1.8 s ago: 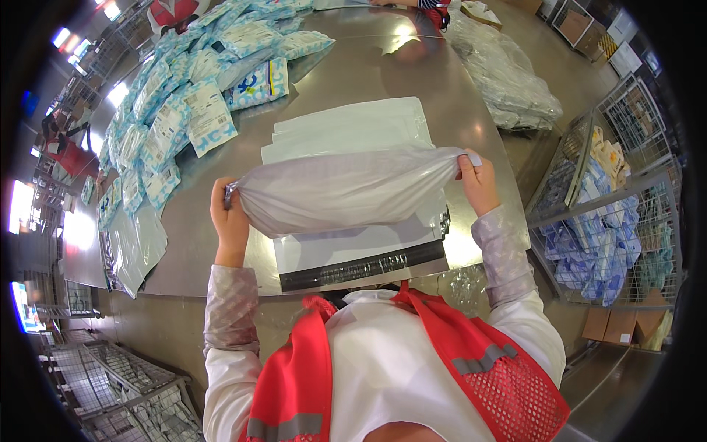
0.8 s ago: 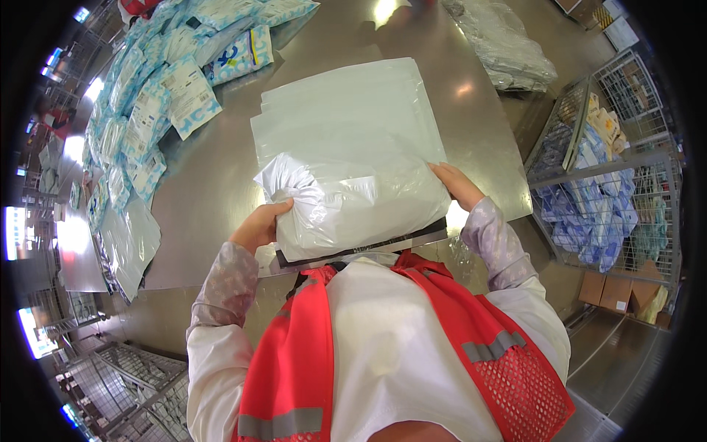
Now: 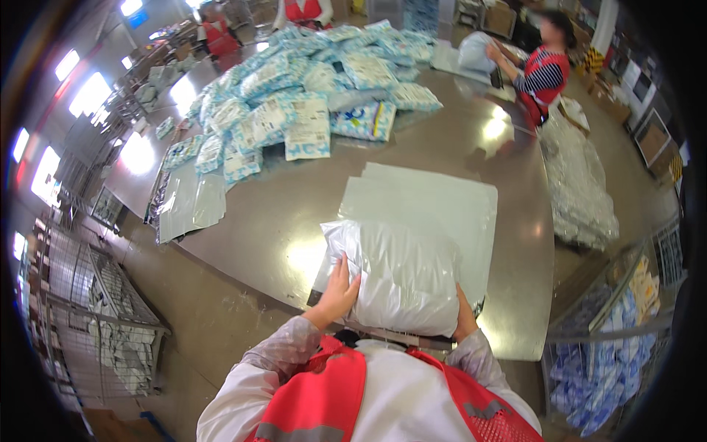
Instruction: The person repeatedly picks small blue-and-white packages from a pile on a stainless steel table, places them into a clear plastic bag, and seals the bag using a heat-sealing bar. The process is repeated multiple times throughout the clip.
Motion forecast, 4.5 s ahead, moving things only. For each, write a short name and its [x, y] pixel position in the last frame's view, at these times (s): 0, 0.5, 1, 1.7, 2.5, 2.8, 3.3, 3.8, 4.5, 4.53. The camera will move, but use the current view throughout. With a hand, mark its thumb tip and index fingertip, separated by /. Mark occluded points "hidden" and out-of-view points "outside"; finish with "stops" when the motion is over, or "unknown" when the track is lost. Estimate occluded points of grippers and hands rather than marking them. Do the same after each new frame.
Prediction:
white plastic mailer bag: [398, 274] [346, 262] [177, 68] [176, 96] stops
blue-and-white package: [242, 158] [242, 158] [242, 158] [273, 173] [277, 156] [296, 154] [295, 145] [291, 146] [263, 213] [261, 215]
blue-and-white package: [307, 127] [307, 127] [307, 127] [315, 128] [284, 181] [283, 187] [295, 148] [294, 148] [268, 201] [266, 202]
blue-and-white package: [263, 122] [263, 122] [263, 122] [263, 122] [278, 133] [265, 123] [283, 186] [285, 190] [283, 201] [281, 202]
blue-and-white package: hidden hidden hidden hidden [263, 107] [263, 107] [263, 107] [272, 113] [271, 168] [270, 168]
blue-and-white package: hidden hidden hidden [258, 95] [258, 95] [258, 95] [258, 95] [276, 100] [288, 157] [289, 157]
left hand: [359, 278]/[341, 254] [273, 285]/[288, 279] [148, 105]/[164, 92] [261, 178]/[265, 168] [269, 128]/[266, 114] [256, 116]/[255, 117] [270, 186]/[260, 177] [270, 180]/[273, 180] [263, 167]/[282, 177] [261, 169]/[278, 179]
right hand: [458, 284]/[438, 282] [396, 256]/[382, 258] [290, 234]/[287, 235] [325, 132]/[350, 132] [304, 186]/[313, 182] [298, 192]/[312, 191] [320, 163]/[328, 161] [302, 127]/[300, 124] [325, 186]/[326, 185] [325, 192]/[325, 191]

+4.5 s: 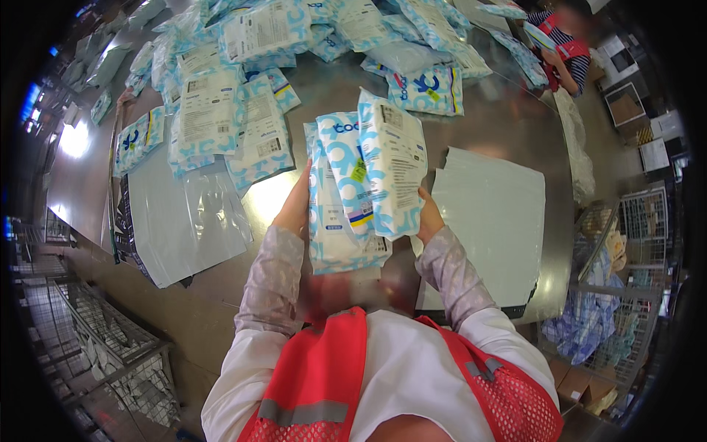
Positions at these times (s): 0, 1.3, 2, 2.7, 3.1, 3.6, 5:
blue-and-white package: [329, 238] [334, 269] [373, 270] [472, 292] [446, 315] [445, 323] [441, 321]
blue-and-white package: [334, 219] [361, 273] [395, 283] [480, 300] [461, 316] stops
blue-and-white package: [337, 204] [384, 279] [414, 288] [488, 305] [473, 321] [474, 323] [478, 314]
blue-and-white package: [349, 175] [408, 258] [447, 290] [510, 300] [496, 315] [495, 324] [500, 314]
blue-and-white package: [393, 164] [432, 266] [455, 298] [511, 306] [502, 321] [504, 322] [507, 319]
left hand: [307, 164]/[327, 171] [322, 238]/[305, 202] [444, 200]/[463, 217] [530, 269]/[533, 282] [496, 258]/[496, 247] [514, 270]/[502, 283] [475, 258]/[471, 253]
right hand: [408, 192]/[400, 187] [448, 246]/[456, 222] [479, 260]/[473, 237] [517, 285]/[512, 272] [507, 300]/[507, 291] [496, 289]/[499, 282] [532, 289]/[537, 283]

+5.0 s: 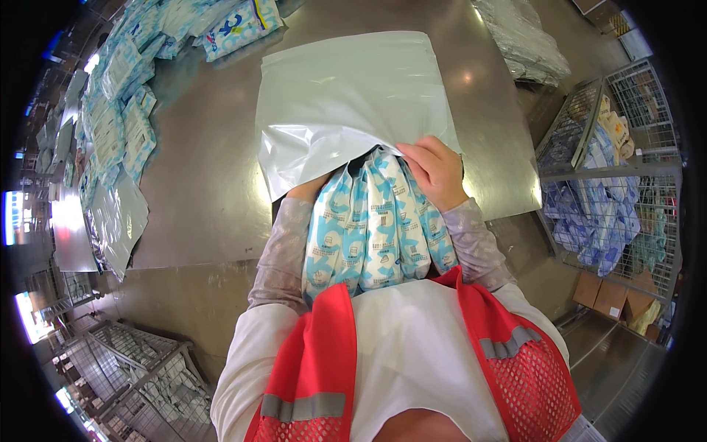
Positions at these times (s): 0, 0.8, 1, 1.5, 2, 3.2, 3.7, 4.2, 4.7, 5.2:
white plastic mailer bag: [351, 116] [319, 145] [327, 129] [344, 123] [353, 89] [348, 134] [344, 141] [355, 145] [373, 110] [363, 114]
blue-and-white package: [325, 238] [290, 254] [293, 243] [303, 211] [301, 140] hidden hidden hidden [305, 102] [298, 123]
blue-and-white package: [353, 232] [323, 244] [324, 231] [333, 200] [325, 149] hidden hidden hidden [334, 93] [322, 118]
blue-and-white package: [382, 221] [361, 238] [357, 224] [363, 189] [357, 139] hidden hidden hidden [375, 96] [358, 128]
blue-and-white package: [409, 215] [396, 223] [388, 214] [392, 181] [383, 139] hidden hidden hidden [415, 108] [401, 137]
blue-and-white package: [433, 221] [432, 229] [421, 224] [419, 192] [417, 144] hidden hidden hidden [440, 118] [431, 142]
left hand: [333, 150]/[337, 148] [270, 228]/[263, 224] [284, 215]/[275, 210] [310, 214]/[309, 201] [284, 164]/[283, 156] [268, 221]/[280, 221] [262, 212]/[275, 214] [251, 226]/[266, 213] [200, 160]/[208, 141] [196, 163]/[207, 144]
right hand: [405, 159]/[401, 147] [416, 181]/[420, 152] [422, 189]/[419, 176] [421, 178]/[415, 172] [428, 146]/[428, 140] [281, 229]/[282, 225] [378, 239]/[383, 235] [462, 223]/[483, 211] [493, 148]/[495, 115] [486, 215]/[475, 169]

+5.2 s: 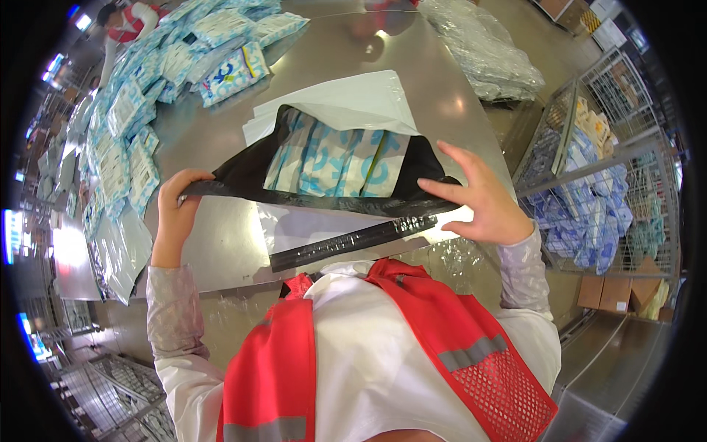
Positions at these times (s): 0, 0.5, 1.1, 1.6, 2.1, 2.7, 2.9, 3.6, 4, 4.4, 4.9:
white plastic mailer bag: [331, 149] [318, 159] [325, 191] [340, 204] [329, 210] [332, 213] [337, 211] [140, 186] [45, 159] hidden hidden
blue-and-white package: [278, 160] [277, 182] hidden hidden hidden hidden hidden hidden hidden hidden hidden
blue-and-white package: [296, 155] [298, 170] hidden hidden hidden hidden hidden hidden hidden hidden hidden
blue-and-white package: [387, 165] [390, 148] hidden hidden hidden hidden hidden hidden hidden hidden hidden
blue-and-white package: [143, 177] [143, 177] [143, 177] [143, 177] [143, 177] [143, 177] [143, 177] [143, 177] [143, 177] [146, 165] [195, 178]
blue-and-white package: [115, 171] [115, 171] [115, 171] [115, 171] [115, 171] [115, 171] [115, 171] [115, 171] [115, 171] [115, 171] [158, 183]
blue-and-white package with logo: [234, 74] [234, 74] [234, 74] [234, 74] [234, 74] [234, 74] [234, 74] [234, 74] [234, 74] [234, 74] [215, 96]
left hand: [197, 196]/[206, 179] [209, 214]/[212, 206] [205, 200]/[209, 197] [280, 203]/[274, 209] [249, 219]/[242, 211] [309, 221]/[276, 199] [295, 231]/[273, 224] [103, 222]/[120, 214] [102, 198]/[102, 192] [162, 193]/[149, 171] [215, 221]/[207, 193]
right hand: [448, 222]/[427, 182] [456, 197]/[452, 188] [438, 147]/[442, 153] [394, 171]/[392, 183] [390, 191]/[382, 190] [398, 196]/[379, 196] [403, 196]/[378, 201] [92, 94]/[102, 99] [128, 205]/[128, 198] [266, 162]/[272, 158] [233, 108]/[235, 111]

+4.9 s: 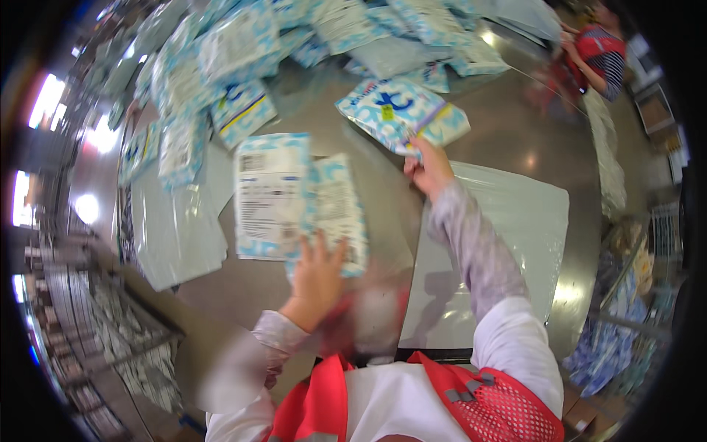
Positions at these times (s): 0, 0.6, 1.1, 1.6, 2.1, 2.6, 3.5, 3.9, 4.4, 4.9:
blue-and-white package: [335, 215] [269, 233] [341, 261] [322, 270] [321, 262] [327, 264] [314, 258] [308, 255] [333, 260] [305, 250]
blue-and-white package: [273, 197] [354, 272] hidden hidden hidden hidden hidden [277, 248] [304, 255] [280, 244]
blue-and-white package with logo: [402, 114] [366, 193] hidden hidden hidden hidden hidden [345, 259] [367, 258] [335, 244]
blue-and-white package: [425, 20] [425, 20] [425, 20] [425, 20] [424, 15] [357, 135] [373, 205] [381, 247] [428, 279] [396, 243]
blue-and-white package: [237, 44] [237, 44] [237, 44] [237, 44] [237, 44] [237, 44] [318, 282] [360, 241] [400, 257] [364, 237]
left hand: [338, 274]/[341, 238] [234, 228]/[247, 225] [318, 269]/[312, 250] [307, 291]/[291, 269] [310, 294]/[292, 270] [234, 130]/[204, 104] [248, 262]/[259, 244] [278, 256]/[305, 252] [280, 255]/[289, 236] [263, 220]/[291, 201]
right hand: [412, 139]/[408, 140] [380, 179]/[391, 172] [392, 237]/[374, 234] [410, 50]/[408, 65] [454, 26]/[450, 38] [406, 128]/[402, 131] [400, 282]/[395, 248] [385, 242]/[387, 211] [442, 249]/[423, 236] [410, 195]/[403, 190]

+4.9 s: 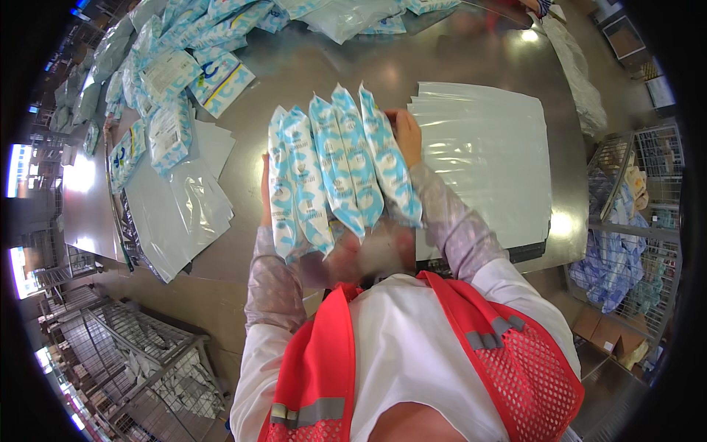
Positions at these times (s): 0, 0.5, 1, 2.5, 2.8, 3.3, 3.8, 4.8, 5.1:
white plastic mailer bag: [484, 168] [484, 168] [484, 168] [491, 165] [500, 167] [487, 188] [490, 181] [476, 183] [469, 194]
blue-and-white package: [307, 182] [323, 179] [436, 262] [493, 286] [484, 272] [461, 286] [459, 268] [450, 281] [435, 286]
blue-and-white package: [282, 186] [296, 177] [411, 256] [478, 287] [465, 273] [438, 293] [437, 269] [426, 286] [411, 288]
blue-and-white package with logo: [335, 166] [350, 175] [456, 264] [511, 283] [500, 269] [481, 283] [477, 273] [470, 281] [455, 286]
blue-and-white package: [390, 157] [391, 157] [492, 282] [544, 277] [536, 275] [522, 282] [516, 280] [513, 285] [498, 292]
blue-and-white package: [359, 157] [366, 161] [472, 269] [524, 278] [516, 268] [501, 282] [495, 276] [493, 281] [477, 286]
left hand: [263, 162]/[285, 144] [288, 91]/[312, 87] [463, 191]/[479, 206] [536, 240]/[535, 240] [507, 217]/[507, 208] [444, 223]/[439, 209] [442, 200]/[434, 185] [414, 241]/[410, 232] [402, 241]/[406, 240]
right hand: [393, 114]/[386, 113] [383, 136]/[385, 122] [496, 249]/[495, 229] [530, 207]/[531, 204] [547, 233]/[549, 229] [543, 267]/[546, 264] [539, 272]/[541, 270] [513, 262]/[518, 246] [496, 267]/[505, 250]

